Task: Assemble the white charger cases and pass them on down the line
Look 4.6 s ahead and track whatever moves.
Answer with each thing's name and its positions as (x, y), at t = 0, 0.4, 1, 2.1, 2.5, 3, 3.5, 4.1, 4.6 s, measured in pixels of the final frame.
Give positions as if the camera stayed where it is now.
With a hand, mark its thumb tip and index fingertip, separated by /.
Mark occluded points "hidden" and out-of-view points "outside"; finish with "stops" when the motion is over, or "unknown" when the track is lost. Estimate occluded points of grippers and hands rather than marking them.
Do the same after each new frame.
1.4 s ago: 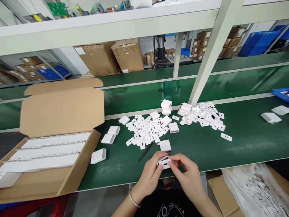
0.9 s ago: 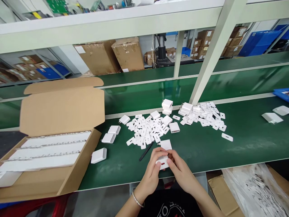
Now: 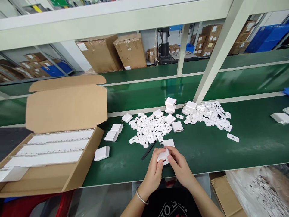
white charger case: (163, 157) (163, 159) (164, 161) (11, 166) (6, 173) hidden hidden hidden hidden
white charger case: (169, 143) (169, 143) (169, 143) (169, 143) (169, 143) (169, 143) (171, 145) (163, 151) (159, 154)
white slotted end cap: hidden hidden hidden hidden hidden hidden hidden (195, 140) (200, 136)
left hand: (161, 158)/(166, 151) (160, 158)/(167, 154) (158, 160)/(168, 155) (15, 172)/outside (11, 176)/(0, 176) (23, 149)/(17, 153) (169, 149)/(170, 137) (167, 157)/(168, 143) (162, 157)/(164, 145)
right hand: (167, 154)/(163, 149) (165, 155)/(162, 153) (167, 159)/(163, 155) (166, 156)/(163, 146) (164, 155)/(162, 147) (189, 134)/(188, 132) (187, 132)/(186, 126) (197, 145)/(195, 144) (204, 141)/(200, 137)

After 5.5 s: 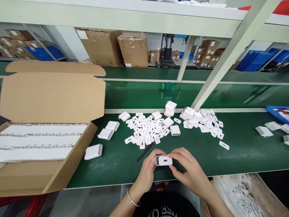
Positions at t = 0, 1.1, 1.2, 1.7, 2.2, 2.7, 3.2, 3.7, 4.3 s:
left hand: (154, 154)/(165, 156) (164, 161)/(169, 157) (164, 161)/(169, 158) (160, 159)/(167, 157) (161, 160)/(167, 156) (159, 159)/(168, 156) (162, 160)/(168, 157) stops
right hand: (173, 162)/(168, 157) (171, 157)/(165, 153) (170, 157)/(165, 154) (166, 160)/(163, 156) (167, 159)/(164, 154) stops

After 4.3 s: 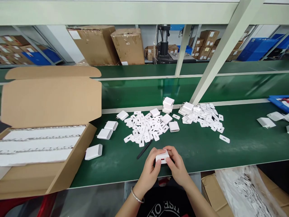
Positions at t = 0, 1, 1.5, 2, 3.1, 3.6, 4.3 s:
white charger case: (162, 157) (161, 159) (160, 159) (159, 154) hidden outside hidden
white charger case: (174, 127) (174, 127) (174, 127) (174, 127) (174, 127) (174, 127) (177, 132)
left hand: (160, 158)/(166, 153) (158, 159)/(166, 156) (156, 159)/(165, 155) (154, 150)/(159, 145) unknown
right hand: (166, 155)/(163, 151) (164, 156)/(166, 162) (163, 156)/(164, 162) (164, 157)/(162, 147) (161, 152)/(162, 147) (176, 141)/(175, 140) (186, 133)/(186, 128)

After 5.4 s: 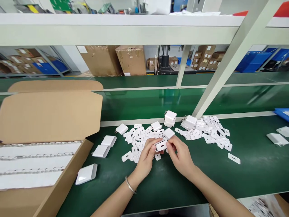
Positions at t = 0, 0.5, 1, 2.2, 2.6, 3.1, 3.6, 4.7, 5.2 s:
white charger case: (160, 145) (158, 145) (161, 146) (161, 150) (161, 152) (163, 152) (162, 150) (161, 152) (160, 153)
white slotted end cap: (162, 146) (169, 142) (162, 149) (161, 156) (162, 158) (162, 155) (162, 152) (161, 156) (160, 159)
left hand: (155, 144)/(163, 139) (155, 144)/(160, 140) (161, 148)/(164, 142) (159, 152)/(165, 148) (160, 153)/(167, 149) (159, 151)/(167, 149) (159, 150)/(166, 147) (158, 153)/(166, 150) (158, 154)/(164, 150)
right hand: (168, 142)/(170, 149) (175, 138)/(175, 147) (167, 146)/(171, 153) (162, 151)/(169, 153) (162, 152)/(172, 156) (164, 147)/(170, 155) (166, 143)/(168, 155) (162, 150)/(168, 157) (157, 157)/(168, 158)

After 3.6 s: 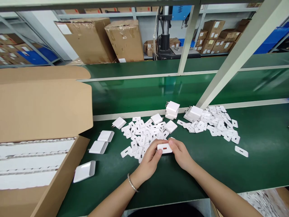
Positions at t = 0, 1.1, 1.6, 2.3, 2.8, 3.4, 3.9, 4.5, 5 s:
white charger case: (164, 147) (163, 151) (162, 152) (157, 142) (67, 171) outside outside outside hidden
white slotted end cap: (164, 148) (163, 153) (162, 156) hidden hidden hidden hidden hidden hidden
white slotted end cap: (182, 123) (182, 123) (182, 123) (182, 123) (183, 127) (180, 125) (178, 128) (180, 130) (181, 130)
left hand: (161, 147)/(169, 143) (160, 151)/(169, 146) (160, 152)/(167, 146) (153, 140)/(156, 129) (103, 150)/(96, 134) outside outside (138, 131)/(136, 117) (175, 115)/(170, 101)
right hand: (168, 139)/(171, 150) (164, 147)/(171, 153) (159, 155)/(170, 154) (187, 130)/(182, 121) (185, 127)/(183, 123) (178, 127)/(179, 121) (177, 130)/(177, 124) (180, 133)/(179, 125) (181, 132)/(181, 127)

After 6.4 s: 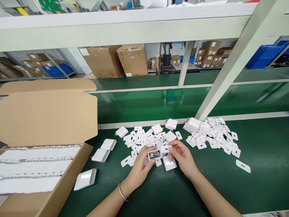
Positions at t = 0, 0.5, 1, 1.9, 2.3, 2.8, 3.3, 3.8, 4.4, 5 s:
white charger case: (154, 154) (156, 156) (156, 158) (158, 159) (159, 158) (158, 160) (159, 159) (158, 159) (160, 157) (155, 153)
white slotted end cap: (166, 149) (158, 157) (157, 162) (158, 165) (159, 165) (159, 165) (159, 162) (158, 167) (160, 161) (163, 154)
left hand: (155, 157)/(157, 149) (155, 159)/(158, 153) (153, 158)/(160, 154) (156, 164)/(163, 155) (155, 164)/(163, 154) (156, 162)/(164, 155) (157, 161)/(163, 153) (154, 163)/(163, 155) (156, 163)/(161, 151) (156, 154)/(157, 150)
right hand: (169, 146)/(168, 148) (161, 155)/(162, 156) (161, 158)/(161, 149) (162, 160)/(160, 156) (160, 162)/(160, 156) (161, 159)/(160, 158) (160, 160)/(160, 156) (159, 165)/(159, 156) (163, 157)/(159, 153) (167, 153)/(162, 153)

